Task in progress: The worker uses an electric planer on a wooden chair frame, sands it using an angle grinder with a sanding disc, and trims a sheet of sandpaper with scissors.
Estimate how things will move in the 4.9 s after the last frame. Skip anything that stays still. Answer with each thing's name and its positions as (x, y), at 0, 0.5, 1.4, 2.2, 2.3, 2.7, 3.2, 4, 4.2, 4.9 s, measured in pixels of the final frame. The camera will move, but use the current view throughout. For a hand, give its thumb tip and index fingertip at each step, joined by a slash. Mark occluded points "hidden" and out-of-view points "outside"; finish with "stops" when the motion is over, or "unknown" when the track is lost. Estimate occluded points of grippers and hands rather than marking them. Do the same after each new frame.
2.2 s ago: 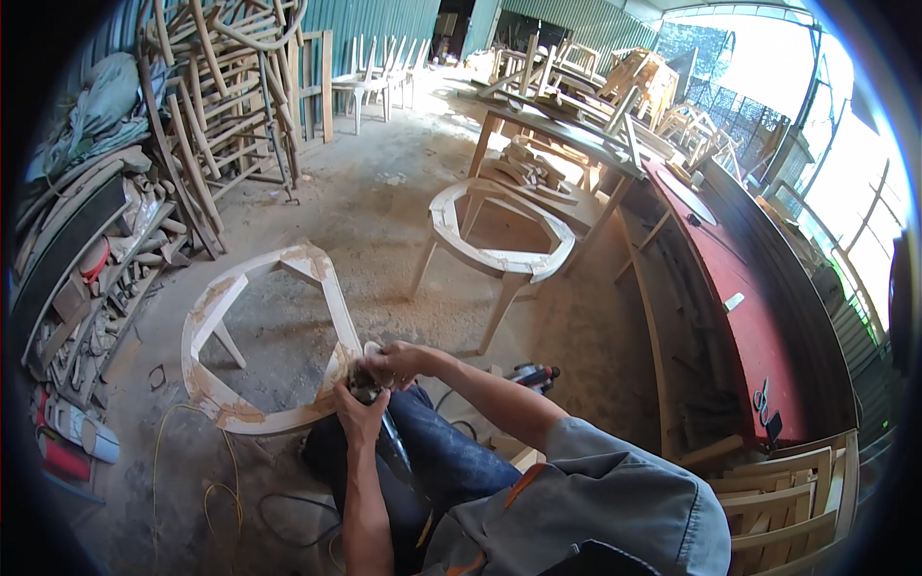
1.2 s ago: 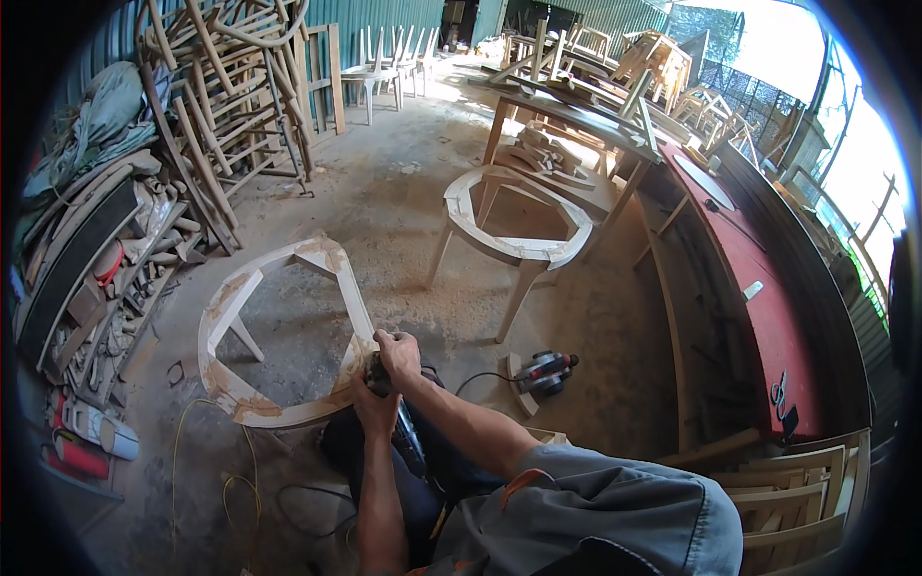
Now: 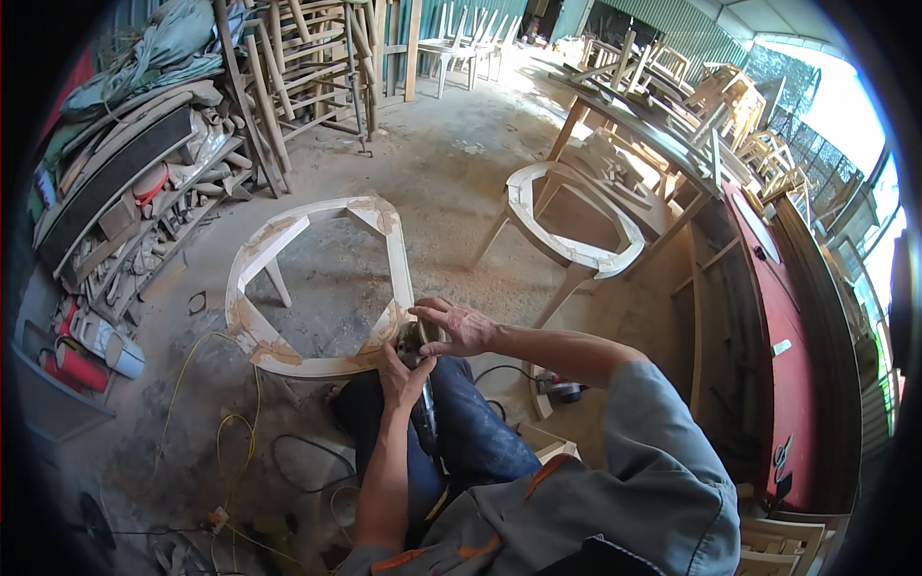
right hand: (424, 353)/(416, 310) (418, 315)/(440, 292) (419, 328)/(435, 320) (426, 333)/(428, 290) (429, 328)/(438, 300) (436, 329)/(446, 333) (435, 328)/(445, 330) (426, 332)/(438, 330) (426, 330)/(439, 331) (427, 335)/(429, 324)

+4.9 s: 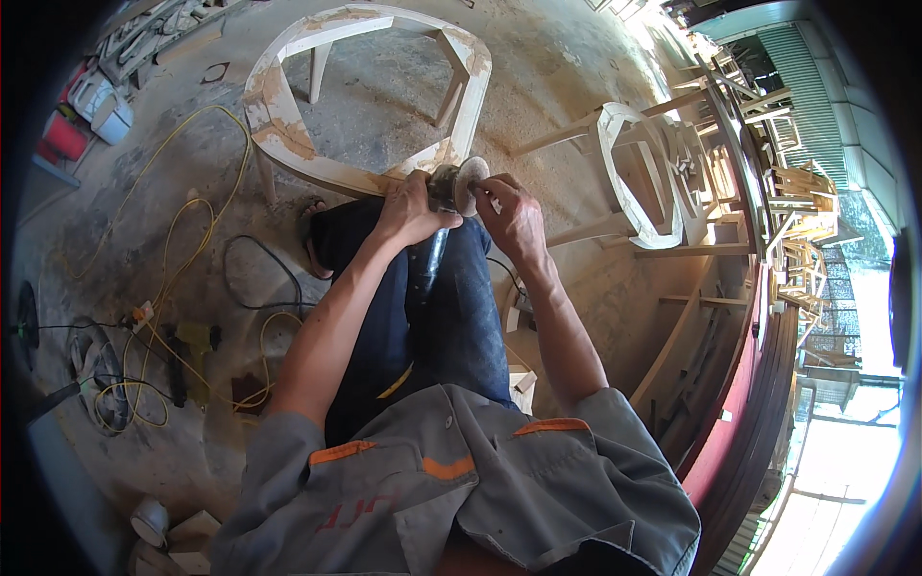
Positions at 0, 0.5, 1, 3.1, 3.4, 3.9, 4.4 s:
worn brown sanding disc: (471, 186) (474, 188) (474, 180) (509, 363) (685, 293) hidden hidden
tan round backing disc: hidden hidden hidden (397, 261) (439, 282) (427, 170) (428, 175)
left hand: (457, 220)/(429, 179) (457, 220)/(432, 174) (452, 216)/(432, 169) (399, 244)/(420, 242) (443, 272)/(451, 262) (419, 177)/(408, 158) (418, 181)/(409, 155)
right hand: (477, 192)/(483, 183) (496, 169)/(504, 169) (456, 210)/(506, 158) (482, 343)/(478, 337) (597, 309)/(584, 302) (459, 178)/(468, 163) (456, 180)/(473, 168)

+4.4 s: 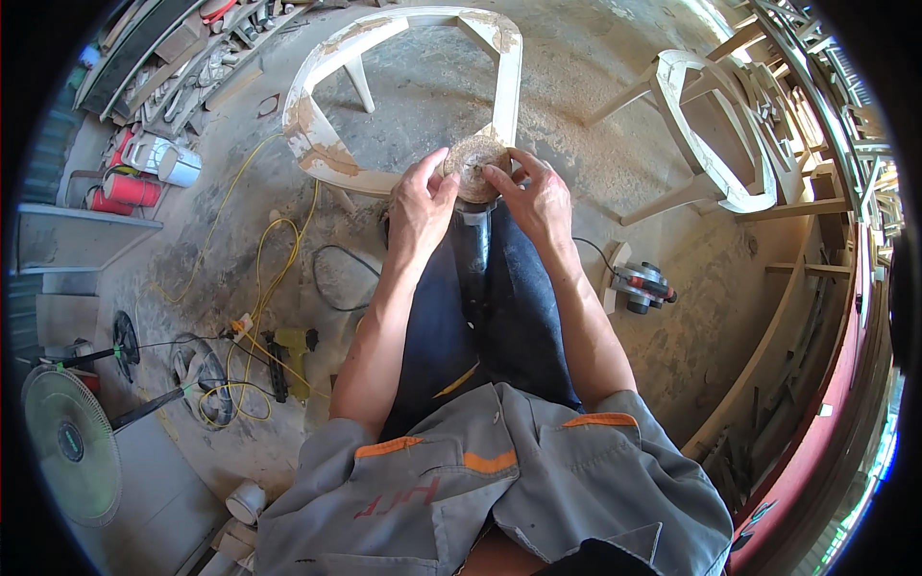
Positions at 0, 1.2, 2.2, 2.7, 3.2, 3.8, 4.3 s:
black angle grinder: (474, 242) (482, 223) (476, 225) (478, 226) (516, 202) (526, 216) (541, 200)
tan round backing disc: (477, 167) (492, 152) (491, 131) (482, 133) (517, 115) (497, 134) (498, 134)
left hand: (456, 178)/(442, 154) (500, 284)/(464, 231) (488, 166)/(462, 101) (489, 161)/(457, 102) (370, 365)/(365, 368) (368, 379)/(367, 390) (353, 387)/(336, 384)
right hand: (494, 169)/(514, 152) (462, 204)/(499, 195) (475, 149)/(504, 110) (473, 150)/(497, 112) (569, 158)/(585, 155) (484, 203)/(517, 193) (524, 187)/(548, 200)

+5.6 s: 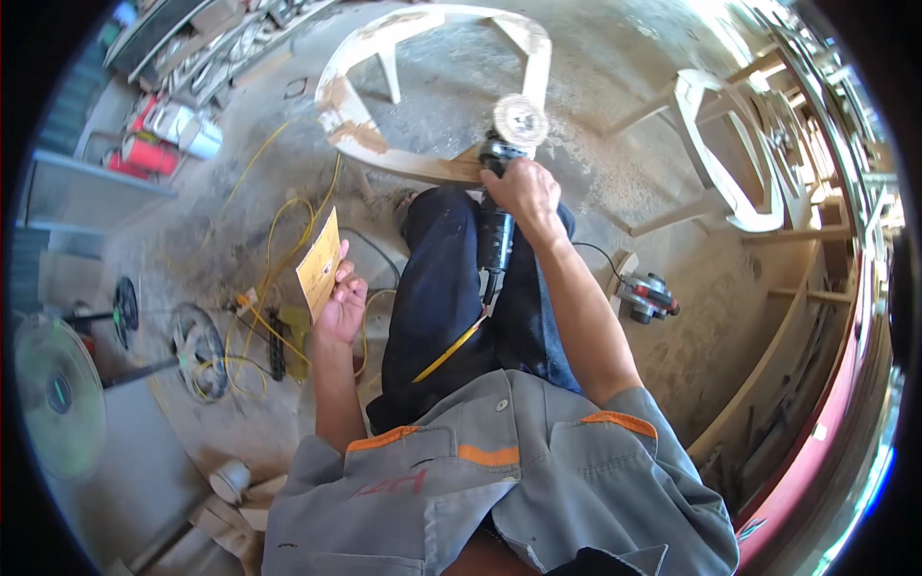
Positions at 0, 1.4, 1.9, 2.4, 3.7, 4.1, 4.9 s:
black angle grinder: (500, 209) (507, 173) stops
tan round backing disc: (520, 121) (497, 128) (497, 128) (497, 128) (497, 128) (497, 128) hidden
square maroon sandpaper sheet: (318, 265) (457, 234) (482, 221) (501, 214) (505, 229) (519, 224) (503, 143)
left hand: (327, 264)/(347, 242) (414, 218)/(411, 200) (472, 233)/(468, 218) (487, 231)/(488, 214) (490, 229)/(489, 212) (504, 222)/(510, 199) (487, 143)/(486, 133)
right hand: (489, 174)/(512, 178) (512, 173)/(529, 174) (492, 233)/(497, 229) (500, 230)/(519, 240) (508, 228)/(505, 219) (538, 213)/(520, 208) (529, 150)/(534, 146)

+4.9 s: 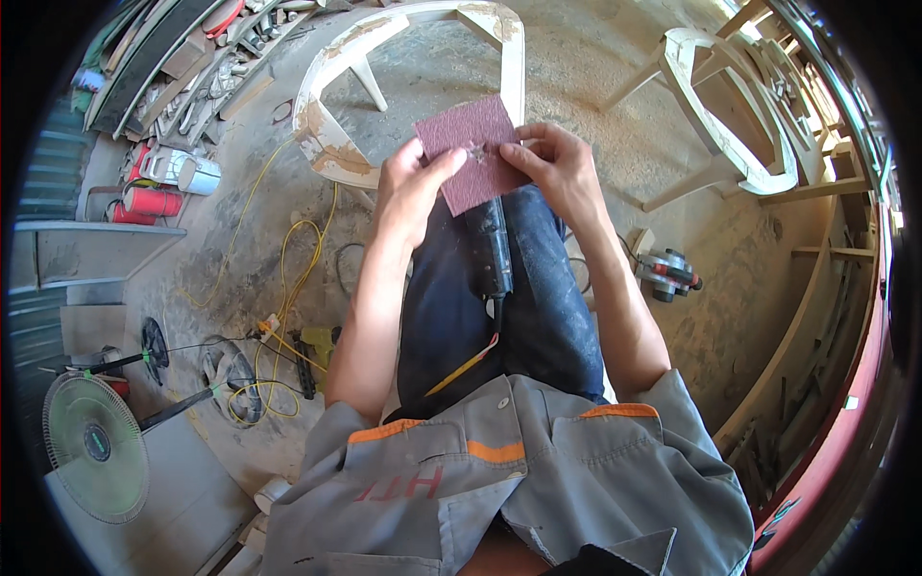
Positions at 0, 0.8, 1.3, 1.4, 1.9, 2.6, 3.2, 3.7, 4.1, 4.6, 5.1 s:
black angle grinder: (488, 238) (488, 238) (488, 238) (488, 238) (492, 221) (496, 220) (496, 222) (496, 224) (496, 227) (497, 228) (509, 243)
square maroon sandpaper sheet: (474, 153) (473, 131) (463, 129) (471, 129) (477, 126) (475, 124) (475, 127) (476, 129) (478, 127) (499, 131) (498, 138)
metal lock nut: hidden hidden hidden hidden hidden (482, 127) (477, 126) (477, 127) (480, 128) (500, 130) (502, 135)
left hand: (460, 153)/(459, 140) (458, 127)/(446, 123) (454, 122)/(424, 109) (459, 123)/(431, 111) (466, 120)/(449, 108) (468, 120)/(447, 111) (461, 115)/(455, 115) (461, 115)/(450, 118) (473, 125)/(458, 115) (489, 183)/(486, 152) (510, 181)/(474, 150)
right hand: (508, 151)/(514, 144) (486, 128)/(506, 125) (475, 129)/(502, 124) (508, 113)/(522, 130) (521, 105)/(509, 96) (485, 134)/(481, 116) (481, 132)/(482, 116) (483, 135)/(481, 116) (490, 134)/(485, 117) (500, 126)/(508, 95) (500, 132)/(467, 102)

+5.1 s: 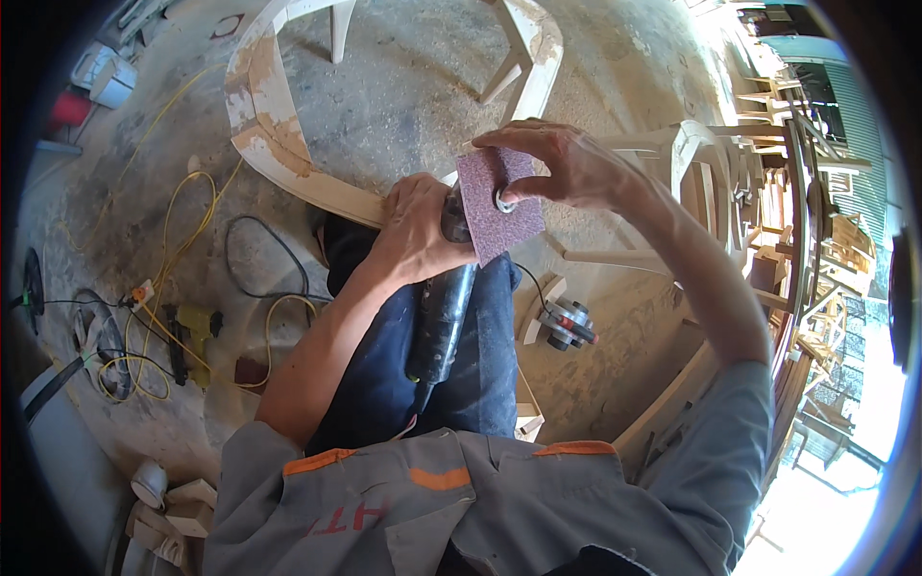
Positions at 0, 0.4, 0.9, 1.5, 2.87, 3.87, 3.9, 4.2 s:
square maroon sandpaper sheet: (500, 200) (487, 191) (516, 204) (501, 213) (505, 204) (485, 197) (495, 198) (494, 236)
left hand: (486, 249)/(452, 188) (484, 252)/(466, 189) (489, 255)/(469, 189) (492, 253)/(478, 187) (496, 253)/(476, 187) (495, 250)/(472, 203) (496, 251)/(471, 204) (502, 257)/(503, 193)
right hand: (505, 195)/(481, 134) (497, 187)/(511, 184) (518, 206)/(506, 164) (521, 216)/(489, 164) (529, 187)/(530, 176) (530, 148)/(539, 146) (540, 145)/(544, 143) (498, 255)/(467, 198)

